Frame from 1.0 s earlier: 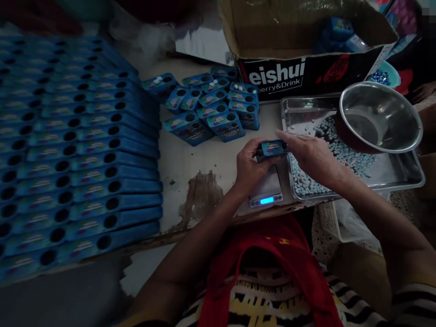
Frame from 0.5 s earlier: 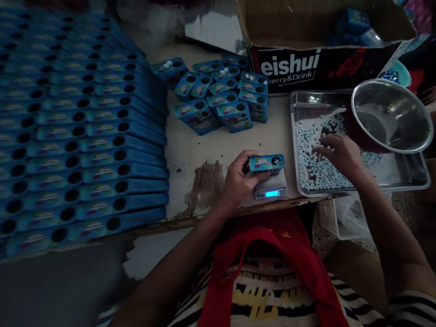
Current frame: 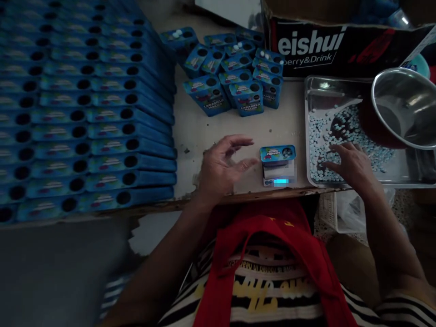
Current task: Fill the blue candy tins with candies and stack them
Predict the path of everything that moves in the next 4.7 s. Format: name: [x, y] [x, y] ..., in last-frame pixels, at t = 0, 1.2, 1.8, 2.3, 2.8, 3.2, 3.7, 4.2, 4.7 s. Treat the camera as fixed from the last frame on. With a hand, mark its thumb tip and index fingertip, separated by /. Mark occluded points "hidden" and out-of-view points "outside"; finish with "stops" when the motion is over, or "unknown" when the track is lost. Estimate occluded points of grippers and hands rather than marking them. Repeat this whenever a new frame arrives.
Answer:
blue candy tin: [277, 155] [291, 154] hidden hidden hidden hidden hidden hidden hidden
blue candy tin: [180, 43] [180, 43] [180, 43] [180, 43] outside [269, 101] [282, 160] stops
left hand: [261, 159]/[251, 141] [287, 166]/[292, 146] unknown
right hand: [324, 160]/[328, 149] [327, 150]/[329, 146] [332, 145]/[339, 130] [334, 142]/[335, 135] [335, 140]/[337, 134] [336, 138]/[339, 132] [325, 155]/[332, 139] [328, 166]/[326, 154] [346, 146]/[343, 142]

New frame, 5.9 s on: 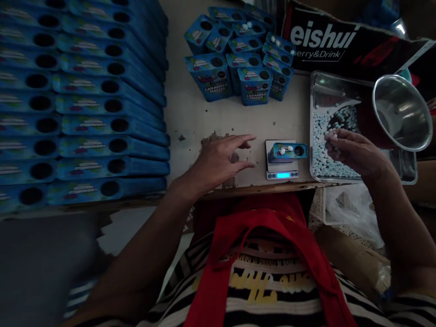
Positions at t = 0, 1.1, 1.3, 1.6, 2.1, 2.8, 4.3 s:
blue candy tin: [287, 153] [314, 134] [344, 141] [354, 125] [342, 125] [311, 126] [294, 146]
handful of small pale blue candies: [334, 137] hidden hidden hidden hidden [333, 148] [325, 134]
left hand: [253, 163]/[256, 138] [304, 140]/[312, 128] [331, 126]/[345, 130] [336, 124]/[348, 129] [323, 126]/[332, 130] [304, 137]/[290, 119] [256, 155]/[251, 145]
right hand: [328, 139]/[328, 140] [339, 127]/[330, 135] [345, 134]/[341, 137] [339, 137]/[337, 134] [334, 137]/[332, 134] [333, 144]/[335, 139] [321, 124]/[323, 137]

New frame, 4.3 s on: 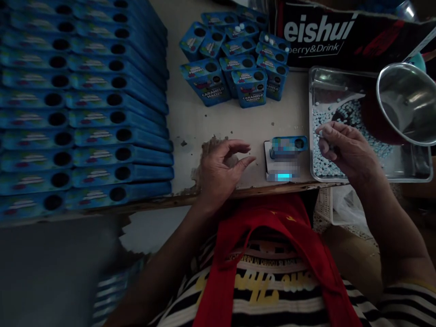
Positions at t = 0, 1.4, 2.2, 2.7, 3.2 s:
blue candy tin: [290, 146] [301, 134] [281, 149] [283, 148] [285, 147]
handful of small pale blue candies: [322, 133] [315, 143] hidden hidden [339, 133]
left hand: [253, 156]/[248, 147] [289, 137]/[298, 128] [287, 157]/[277, 142] [274, 154]/[267, 136] [260, 145]/[254, 137]
right hand: [317, 122]/[321, 135] [317, 136]/[316, 134] [290, 142]/[289, 134] [297, 146]/[296, 137] [337, 129]/[339, 126]

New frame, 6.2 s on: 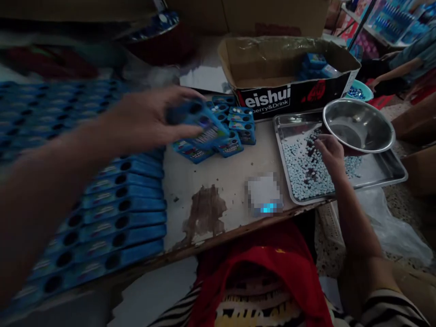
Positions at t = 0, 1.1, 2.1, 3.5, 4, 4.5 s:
blue candy tin: [202, 125] [262, 181] stops
handful of small pale blue candies: hidden hidden hidden [312, 170] [301, 168] hidden
left hand: [202, 124]/[199, 97] [229, 198]/[231, 178] [252, 194]/[245, 176] [243, 192]/[240, 178] [243, 197]/[234, 175] [259, 194]/[251, 172]
right hand: [314, 140]/[314, 138] [315, 155]/[315, 159] [267, 178]/[273, 176] [309, 166]/[311, 163] [296, 168]/[296, 164] [287, 161]/[286, 161]

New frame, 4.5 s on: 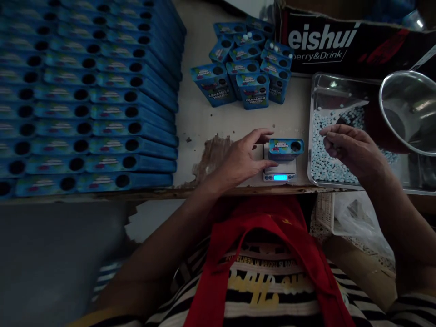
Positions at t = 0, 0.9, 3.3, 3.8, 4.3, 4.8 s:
blue candy tin: [285, 148] [303, 128] outside outside hidden hidden
blue candy tin: [213, 84] [213, 84] [213, 84] [213, 84] [220, 82] [278, 156]
left hand: [279, 162]/[275, 135] [294, 138]/[306, 134] outside outside [207, 90]/[209, 79] [268, 160]/[269, 150]
right hand: [325, 134]/[322, 135] [325, 133]/[320, 134] [337, 136]/[340, 131] [333, 135]/[336, 124] [339, 128]/[339, 127] [339, 137]/[340, 130]

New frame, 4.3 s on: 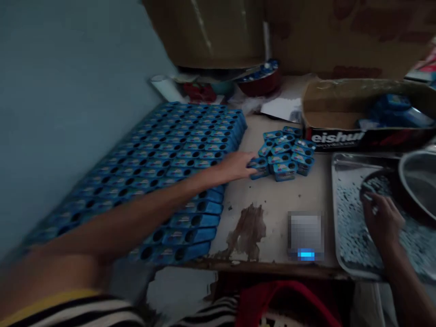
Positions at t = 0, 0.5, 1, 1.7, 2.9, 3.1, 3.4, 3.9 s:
blue candy tin: [259, 167] [304, 233] [303, 233] [303, 233] [367, 206] [354, 203] [317, 206] [311, 219]
handful of small pale blue candies: hidden hidden hidden [367, 229] [351, 214] [351, 214] [359, 218] [372, 224]
left hand: [250, 173]/[251, 164] [294, 235]/[295, 222] [260, 235]/[263, 214] [270, 237]/[273, 211] [352, 202]/[366, 207] [345, 197]/[348, 191] [315, 211]/[304, 192] [286, 224]/[276, 202]
right hand: [363, 199]/[363, 195] [364, 209]/[365, 200] [346, 221]/[345, 214] [359, 222]/[366, 222] [361, 202]/[360, 201] [359, 204]/[359, 202] [357, 210]/[358, 206] [369, 214]/[369, 209]

